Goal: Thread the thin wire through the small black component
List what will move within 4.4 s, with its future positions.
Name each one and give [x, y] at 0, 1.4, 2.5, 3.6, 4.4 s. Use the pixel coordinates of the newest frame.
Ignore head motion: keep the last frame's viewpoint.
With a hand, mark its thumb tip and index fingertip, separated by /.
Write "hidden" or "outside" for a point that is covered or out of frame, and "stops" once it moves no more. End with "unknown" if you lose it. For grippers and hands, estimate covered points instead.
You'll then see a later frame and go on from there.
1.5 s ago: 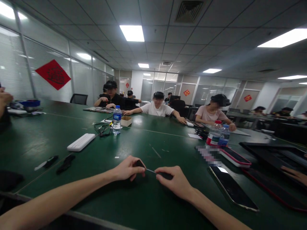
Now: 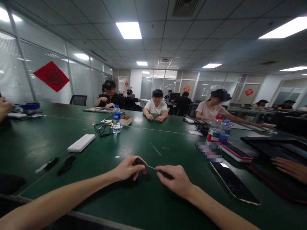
left hand: [146, 167]/[146, 167] [141, 164]/[141, 161] [139, 171]/[140, 160] [142, 173]/[142, 162] [142, 165]/[145, 161]
right hand: [159, 173]/[154, 170] [157, 177]/[152, 172] [159, 177]/[153, 172] [157, 172]/[153, 168] [160, 169]/[156, 164]

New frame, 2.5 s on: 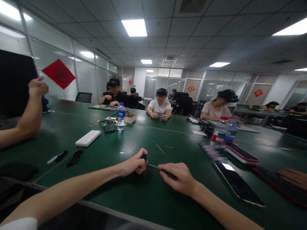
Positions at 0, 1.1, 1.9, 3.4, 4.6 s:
thin metal wire tool with black handle: [156, 167] [156, 163] [158, 160] [156, 165] [157, 162]
left hand: [143, 167]/[145, 156] [147, 168]/[147, 159] [146, 161]/[149, 158] [149, 165]/[149, 162] [148, 164]/[150, 159]
right hand: [163, 173]/[158, 168] [161, 169]/[157, 164] [164, 166]/[160, 161] [161, 170]/[156, 167] [163, 167]/[158, 162]

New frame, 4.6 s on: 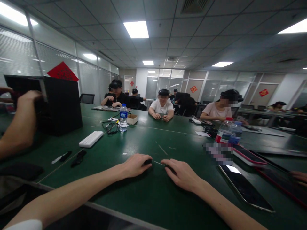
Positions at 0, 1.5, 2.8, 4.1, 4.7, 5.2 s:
right hand: [167, 168]/[161, 164] [164, 170]/[161, 168] [166, 169]/[163, 170] stops

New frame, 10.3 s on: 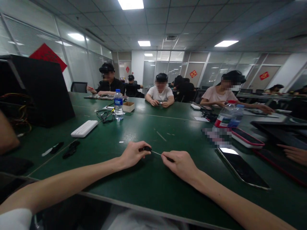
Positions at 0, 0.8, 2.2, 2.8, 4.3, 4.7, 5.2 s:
small black component: [146, 149] [148, 147] [148, 145] [145, 150] [144, 152] [144, 155] [144, 157]
thin metal wire tool with black handle: [159, 154] [161, 153] [161, 150] [158, 153] [155, 156] [155, 158] [154, 159]
left hand: [150, 152]/[151, 149] [151, 151]/[152, 147] [151, 147]/[151, 145] [149, 145]/[149, 147] [148, 143]/[147, 150] [150, 147]/[148, 153] [153, 150]/[148, 156]
right hand: [164, 155]/[161, 158] [165, 154]/[161, 158] [165, 152]/[162, 152] [162, 156]/[160, 154] [159, 160]/[155, 159] [161, 162]/[156, 159] [161, 163]/[156, 159]

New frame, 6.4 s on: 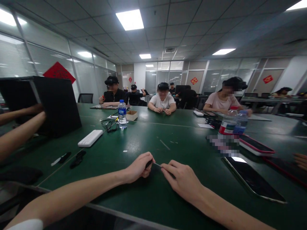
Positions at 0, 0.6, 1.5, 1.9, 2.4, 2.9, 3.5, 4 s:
left hand: [153, 155]/[153, 161] [155, 158]/[153, 165] [156, 160]/[154, 165] [156, 161]/[154, 167] [156, 162]/[154, 168] [155, 158]/[154, 164] [155, 159]/[155, 162] [155, 163]/[156, 168]

